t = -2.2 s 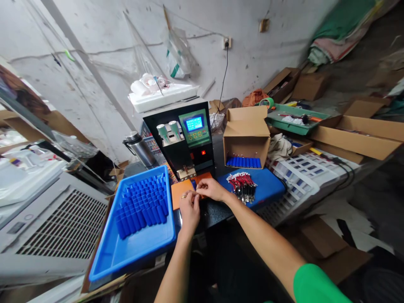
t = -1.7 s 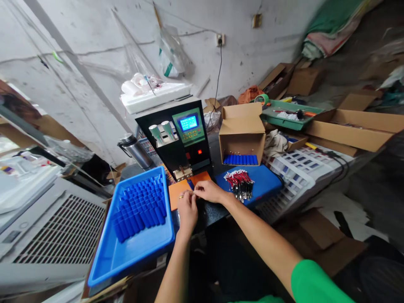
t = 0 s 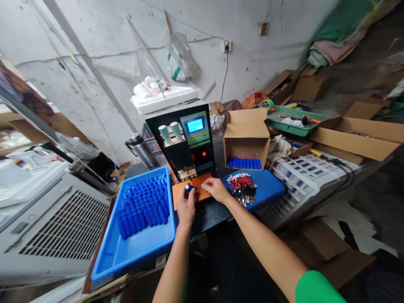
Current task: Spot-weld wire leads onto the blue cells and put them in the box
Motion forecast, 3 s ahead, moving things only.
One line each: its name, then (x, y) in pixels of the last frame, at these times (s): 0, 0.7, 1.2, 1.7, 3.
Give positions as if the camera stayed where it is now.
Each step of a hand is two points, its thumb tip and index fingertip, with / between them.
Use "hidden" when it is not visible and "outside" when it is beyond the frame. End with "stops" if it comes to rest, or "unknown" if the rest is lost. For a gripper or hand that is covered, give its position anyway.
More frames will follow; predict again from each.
blue cylindrical battery cell: (187, 191) (183, 197) (190, 191) (193, 190) (198, 194)
left hand: (194, 188)/(193, 186) (181, 196)/(181, 190) (193, 189)/(190, 184) (196, 189)/(195, 184) (203, 197)/(199, 189)
right hand: (201, 185)/(203, 188) (198, 195)/(200, 198) (199, 183)/(200, 185) (201, 183)/(202, 184) (206, 188)/(208, 191)

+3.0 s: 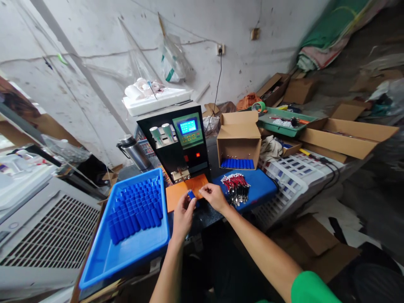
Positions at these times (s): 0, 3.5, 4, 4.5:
blue cylindrical battery cell: (191, 196) (186, 188) stops
left hand: (196, 198)/(193, 191) (188, 189)/(190, 185) stops

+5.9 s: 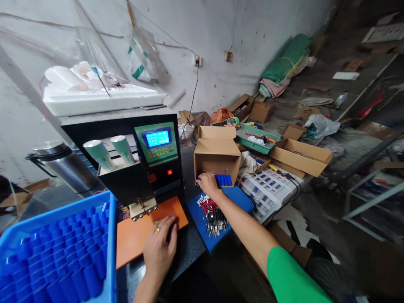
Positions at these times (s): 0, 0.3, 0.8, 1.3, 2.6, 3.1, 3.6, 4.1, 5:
right hand: (197, 180)/(198, 181) (198, 182)/(198, 179) (230, 180)/(226, 175) (228, 186)/(227, 178) (230, 185)/(231, 177) (230, 185)/(231, 176) (229, 186)/(230, 177) (228, 188)/(225, 189) (227, 182)/(227, 184)

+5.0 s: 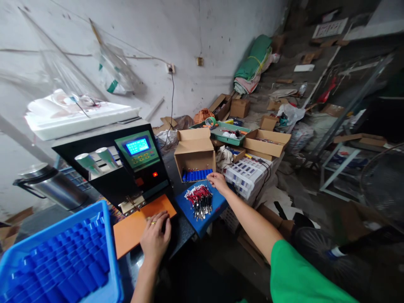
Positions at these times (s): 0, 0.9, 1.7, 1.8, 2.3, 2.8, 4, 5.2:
blue cylindrical battery cell: hidden hidden hidden hidden hidden hidden (92, 271) (141, 225)
thin wire lead: (208, 180) (177, 226) (165, 246) (165, 246) (165, 249) (151, 261) (167, 254) (146, 215)
left hand: (169, 219)/(169, 215) (163, 229)/(164, 225) (165, 247)/(167, 251) (165, 247)/(168, 250) (165, 248)/(168, 252) (154, 263)/(154, 269) (108, 263)/(98, 255) (148, 223)/(146, 219)
right hand: (206, 176)/(208, 178) (175, 210)/(178, 210) (163, 227)/(166, 227) (163, 227)/(166, 227) (162, 230)/(165, 231) (152, 260)/(153, 259) (162, 247)/(167, 251) (144, 213)/(144, 217)

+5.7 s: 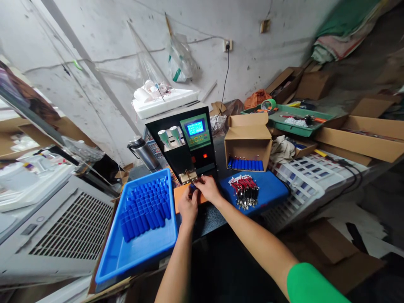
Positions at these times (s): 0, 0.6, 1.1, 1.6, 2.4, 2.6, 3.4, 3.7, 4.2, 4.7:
left hand: (196, 190)/(195, 185) (196, 190)/(194, 186) (197, 189)/(195, 185) (197, 189)/(196, 185) (198, 199)/(199, 199) (195, 197)/(197, 200) (201, 197)/(198, 185) (198, 192)/(196, 187) stops
right hand: (194, 181)/(194, 184) (193, 181)/(194, 184) (195, 183)/(195, 183) (199, 185)/(201, 190) (200, 182)/(204, 187) (197, 191)/(198, 192) (204, 182)/(207, 185) (204, 181)/(206, 185) (202, 181)/(204, 184) (195, 181)/(196, 184)

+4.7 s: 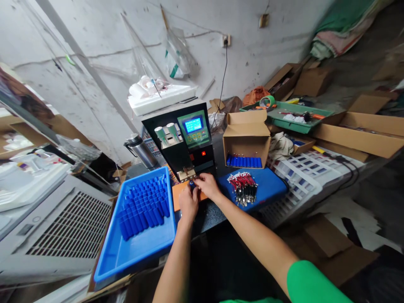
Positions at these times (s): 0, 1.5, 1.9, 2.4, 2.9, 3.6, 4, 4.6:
blue cylindrical battery cell: (191, 186) (192, 187) (191, 186) (192, 188) (195, 186) (226, 160) (230, 156) hidden
right hand: (194, 179)/(195, 182) (193, 179)/(194, 182) (193, 180)/(194, 182) (196, 187)/(195, 186) (195, 188)/(194, 183) (226, 162)/(224, 159) (230, 159)/(230, 159) (247, 163)/(244, 165)

